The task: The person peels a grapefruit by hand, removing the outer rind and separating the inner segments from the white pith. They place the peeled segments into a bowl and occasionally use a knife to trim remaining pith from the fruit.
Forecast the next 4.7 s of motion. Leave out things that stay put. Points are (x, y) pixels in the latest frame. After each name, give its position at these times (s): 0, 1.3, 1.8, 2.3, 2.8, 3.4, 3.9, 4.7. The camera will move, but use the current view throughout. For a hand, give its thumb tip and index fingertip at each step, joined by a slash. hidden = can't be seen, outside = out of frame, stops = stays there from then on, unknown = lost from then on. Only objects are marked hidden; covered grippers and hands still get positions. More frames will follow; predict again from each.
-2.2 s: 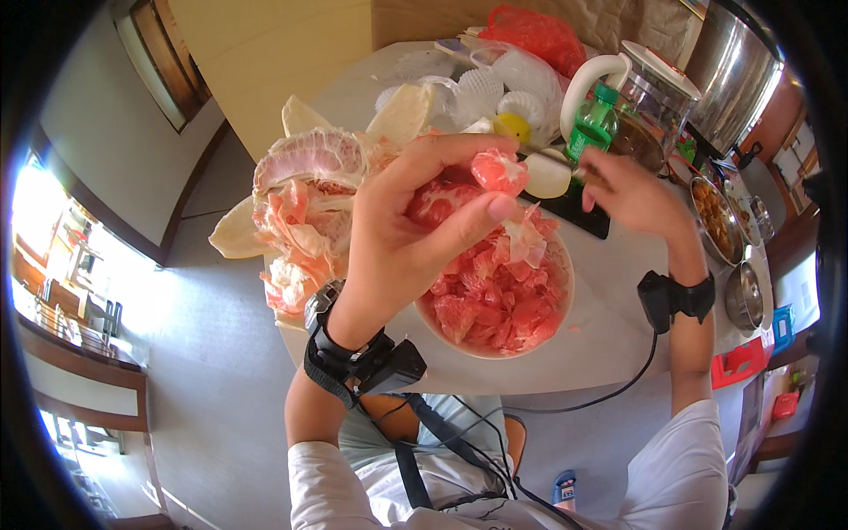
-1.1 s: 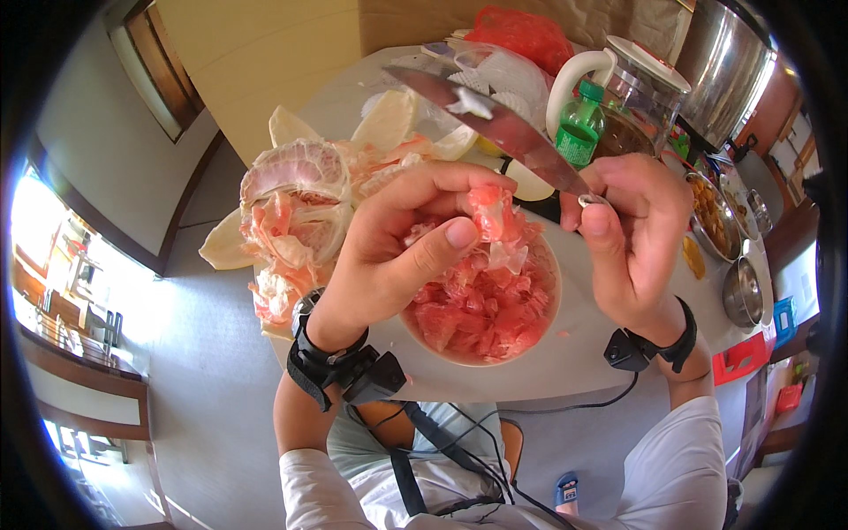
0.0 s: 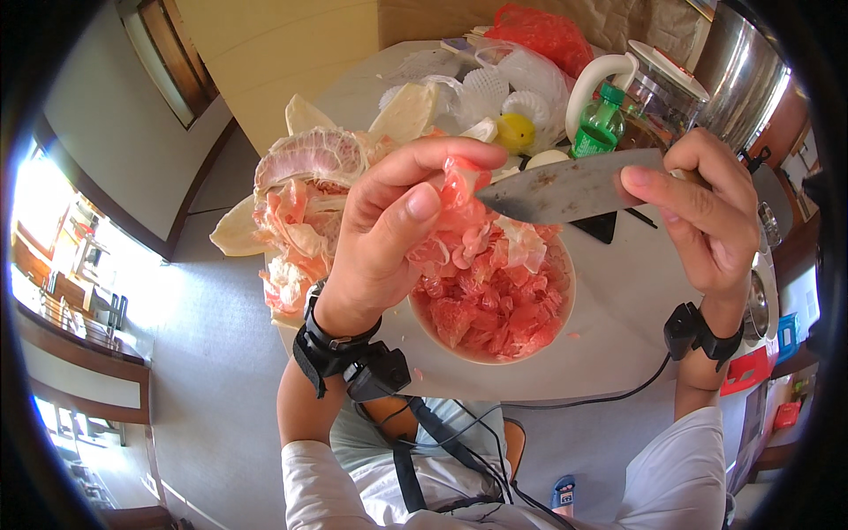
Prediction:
knife with a wooden handle: (596, 183) (568, 173) (564, 164) (577, 193) (565, 205) (566, 202) (561, 200) (575, 209)
pink grapefruit segment: (461, 201) (444, 197) (518, 226) (515, 223) (519, 246) (528, 247) (527, 235) (535, 246)
left hand: (420, 194)/(487, 155) (403, 178)/(464, 141) (496, 228)/(533, 205) (506, 254)/(511, 186) (522, 270)/(524, 205) (533, 278)/(539, 222) (531, 258)/(537, 216) (542, 270)/(536, 218)
right hand: (666, 206)/(634, 165) (618, 200)/(589, 163) (617, 199)/(587, 163) (617, 269)/(607, 147) (601, 279)/(610, 161) (603, 267)/(603, 166) (606, 259)/(603, 162) (618, 249)/(584, 159)

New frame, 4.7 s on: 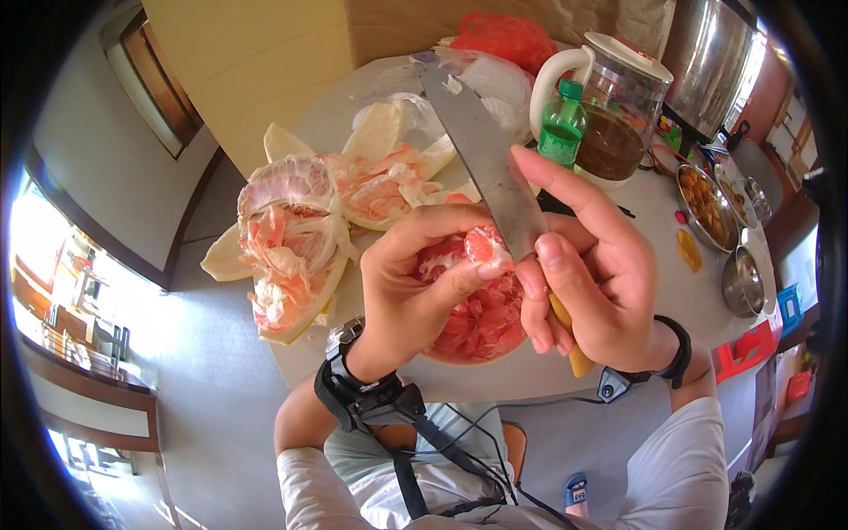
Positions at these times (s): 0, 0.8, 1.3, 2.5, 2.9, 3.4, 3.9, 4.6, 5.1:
knife with a wooden handle: (510, 209) (517, 207) (520, 204) (519, 218) (520, 224) (523, 217) (478, 214) (486, 257) (486, 256)
pink grapefruit segment: (484, 249) (483, 260) (487, 255) (492, 248) (493, 245) (494, 230) (479, 240) (476, 212) (479, 215)
left hand: (493, 271)/(481, 222) (491, 279)/(486, 228) (495, 282)/(488, 231) (492, 264)/(479, 232) (493, 263)/(481, 227) (495, 247)/(484, 214) (472, 233)/(465, 192) (465, 232)/(469, 195) (474, 241)/(474, 201)
right hand: (556, 242)/(518, 159) (565, 268)/(567, 156) (556, 267)/(553, 162) (551, 233)/(521, 170) (547, 225)/(510, 182) (552, 206)/(503, 176) (520, 230)/(504, 196) (508, 273)/(528, 231) (510, 273)/(531, 232)

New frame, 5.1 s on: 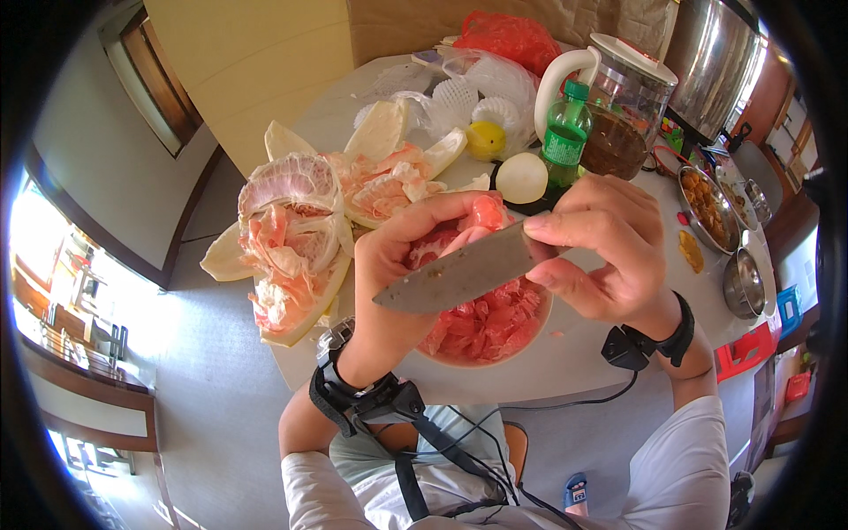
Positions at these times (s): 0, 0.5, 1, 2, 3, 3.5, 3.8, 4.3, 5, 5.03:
knife with a wooden handle: (497, 257) (498, 257) (497, 270) (492, 268) (489, 262) (482, 257) (596, 125) (516, 107) (450, 110) (456, 110)
pink grapefruit segment: (488, 215) (485, 216) (490, 224) (497, 223) (491, 221) (489, 218) (512, 252) (474, 203) (464, 226) (464, 228)
left hand: (483, 242)/(483, 201) (483, 242)/(481, 203) (486, 246)/(492, 212) (493, 262)/(499, 214) (498, 267)/(507, 214) (497, 252)/(501, 209) (497, 267)/(511, 224) (461, 207)/(479, 186) (463, 246)/(454, 213) (461, 242)/(451, 206)
right hand: (520, 274)/(542, 232) (530, 265)/(544, 230) (528, 284)/(533, 241) (511, 284)/(533, 243) (516, 281)/(507, 218) (510, 291)/(509, 211) (604, 198)/(552, 144) (520, 114)/(487, 129) (440, 128)/(466, 138) (450, 127)/(477, 138)

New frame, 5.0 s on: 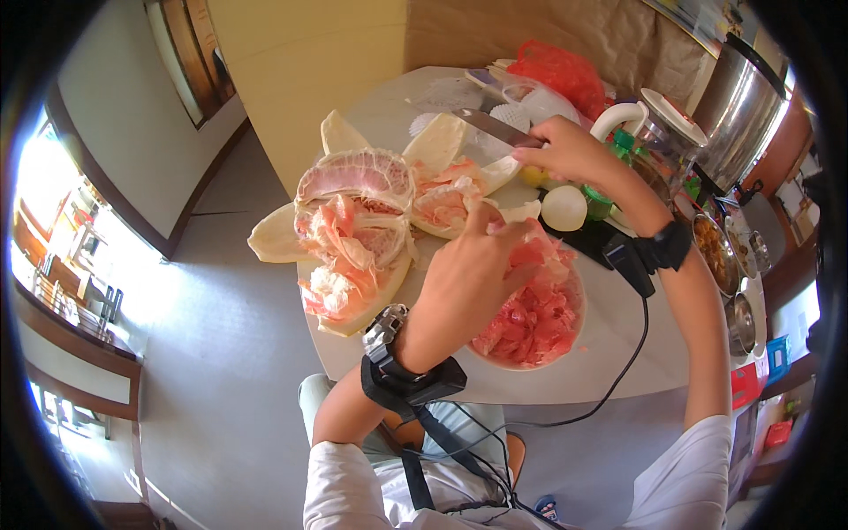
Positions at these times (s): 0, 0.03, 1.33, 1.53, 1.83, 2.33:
knife with a wooden handle: (522, 139) (528, 140) (598, 262) (582, 275) (596, 284) (596, 284)
pink grapefruit segment: (527, 245) (529, 247) (528, 258) (535, 248) (539, 234) (517, 223)
left hand: (525, 262)/(520, 232) (526, 259)/(520, 226) (501, 280)/(521, 235) (514, 267)/(535, 215) (536, 250)/(548, 203) (525, 235)/(512, 193)
right hand: (508, 153)/(526, 165) (518, 154)/(536, 166) (618, 273)/(608, 262) (600, 286)/(590, 274) (617, 244)/(609, 234) (550, 226)/(551, 212)

